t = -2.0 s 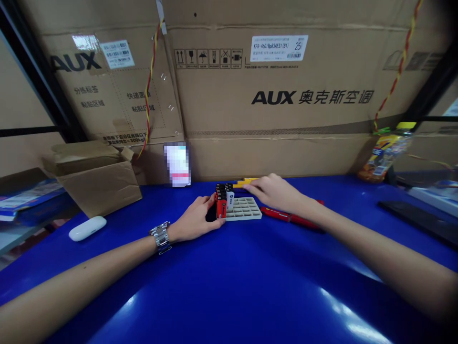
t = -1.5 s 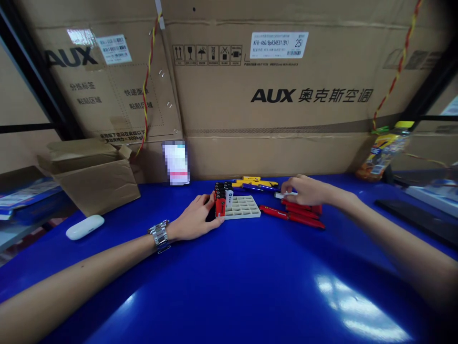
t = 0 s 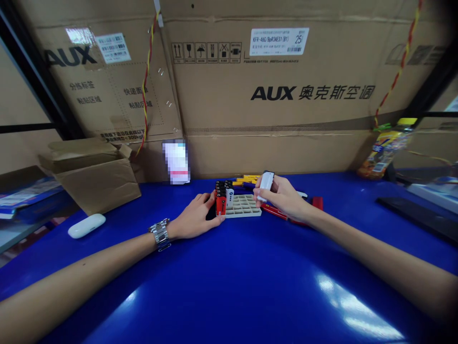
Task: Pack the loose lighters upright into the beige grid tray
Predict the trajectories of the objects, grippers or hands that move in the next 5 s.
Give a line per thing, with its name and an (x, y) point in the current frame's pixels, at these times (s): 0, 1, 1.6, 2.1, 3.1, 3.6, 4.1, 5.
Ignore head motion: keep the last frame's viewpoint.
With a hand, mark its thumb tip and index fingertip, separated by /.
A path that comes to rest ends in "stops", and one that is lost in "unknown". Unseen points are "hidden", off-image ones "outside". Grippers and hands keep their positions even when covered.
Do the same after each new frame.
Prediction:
white lighter: (266, 185) (267, 191) (263, 192) (240, 199) (231, 200) stops
white lighter: (301, 194) (301, 194) (301, 194) (301, 194) (288, 191) (282, 177) (265, 187) (265, 195)
right hand: (254, 192)/(258, 189) (255, 184)/(269, 194) (258, 181)/(255, 196) (239, 193)/(239, 190) (291, 192)/(293, 191) (283, 182)/(280, 183) (260, 185)/(265, 186) (261, 179)/(261, 205)

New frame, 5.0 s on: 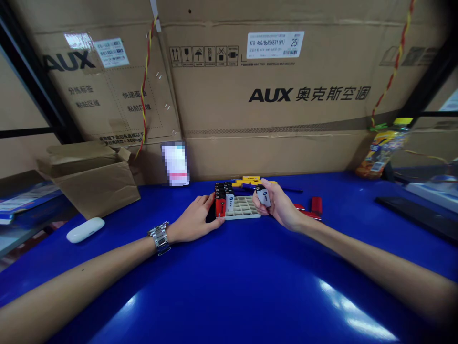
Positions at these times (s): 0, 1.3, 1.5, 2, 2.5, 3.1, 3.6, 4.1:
white lighter: (263, 197) (262, 197) (256, 197) (237, 204) (232, 210) stops
right hand: (259, 181)/(260, 207) (260, 182)/(259, 206) (252, 183)/(248, 195) (241, 200)/(236, 197) (238, 205)/(234, 195) (252, 188)/(247, 186) (245, 197)/(251, 198) (252, 193)/(252, 197)

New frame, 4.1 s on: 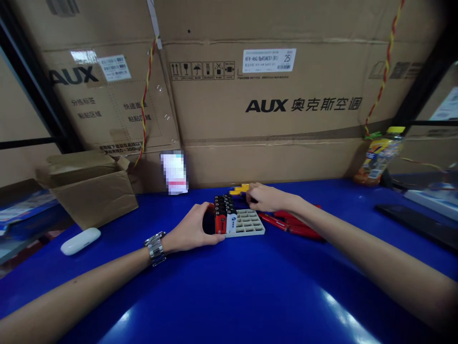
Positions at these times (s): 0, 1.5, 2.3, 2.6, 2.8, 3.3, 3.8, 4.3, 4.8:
blue lighter: (248, 198) (257, 186) (263, 196) (263, 196) (263, 197) (261, 197) (243, 197) (238, 203) (237, 204)
right hand: (250, 201)/(251, 206) (256, 180)/(258, 184) (263, 181)/(264, 202) (262, 182)/(264, 201) (263, 183)/(262, 201) (261, 180)/(258, 202) (243, 194)/(249, 204) (239, 199)/(244, 209) (278, 201)/(267, 194)

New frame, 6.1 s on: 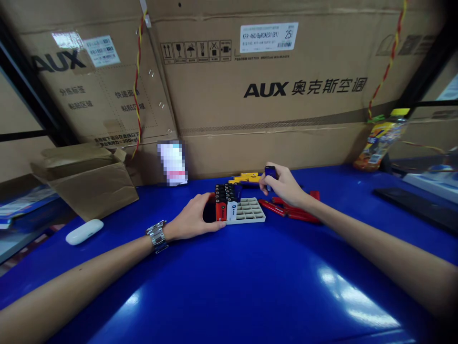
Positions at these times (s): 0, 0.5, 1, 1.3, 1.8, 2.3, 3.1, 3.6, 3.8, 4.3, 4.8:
blue lighter: (270, 177) (268, 182) (266, 183) (265, 183) (254, 183) (240, 193) stops
blue lighter: hidden hidden hidden hidden hidden hidden (256, 184) (254, 180) (257, 174) (269, 172) (269, 177)
right hand: (262, 181)/(264, 180) (265, 167)/(266, 184) (264, 170)/(266, 185) (266, 170)/(266, 184) (253, 173)/(254, 181) (244, 187)/(245, 188) (255, 182)/(250, 178) (259, 183)/(257, 183) (258, 173)/(260, 175) (264, 163)/(269, 168) (267, 161)/(267, 178)

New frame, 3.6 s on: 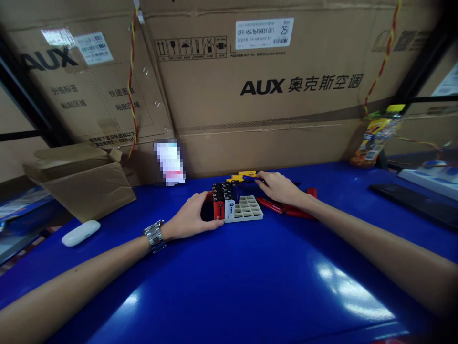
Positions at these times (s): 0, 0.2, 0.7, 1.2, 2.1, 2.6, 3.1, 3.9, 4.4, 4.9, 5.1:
blue lighter: (251, 178) (254, 172) (266, 170) (266, 175) (266, 176) (256, 175) (240, 196) (237, 198) stops
blue lighter: hidden hidden hidden hidden hidden hidden hidden (249, 188) (250, 187) (251, 178) (267, 175)
right hand: (256, 181)/(255, 181) (255, 170)/(257, 173) (261, 161)/(266, 166) (263, 158)/(264, 176) (267, 161)/(265, 178) (249, 174)/(250, 179) (239, 195)/(241, 194) (244, 187)/(244, 189) (251, 189)/(251, 188) (253, 175)/(253, 177) (267, 156)/(267, 163)

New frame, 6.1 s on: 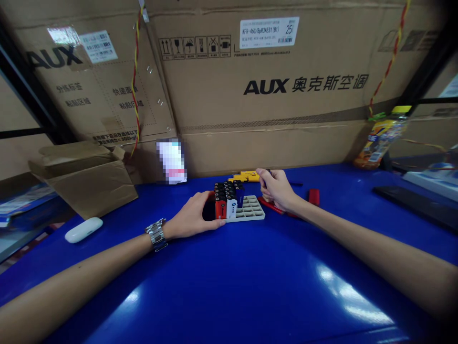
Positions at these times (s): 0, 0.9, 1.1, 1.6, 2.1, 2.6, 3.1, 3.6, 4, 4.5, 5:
blue lighter: (266, 181) (262, 175) (247, 182) (239, 197) stops
blue lighter: (296, 183) (296, 183) (296, 183) (296, 183) (296, 183) (288, 179) (285, 177) (280, 167) (269, 177) stops
right hand: (256, 169)/(265, 181) (264, 161)/(251, 171) (245, 183)/(247, 182) (238, 195)/(239, 191) (236, 196)/(244, 200) (288, 183)/(291, 182) (278, 183)/(281, 177) (273, 168)/(276, 171) (261, 177)/(261, 181) (258, 171)/(263, 181) (266, 164)/(266, 179)

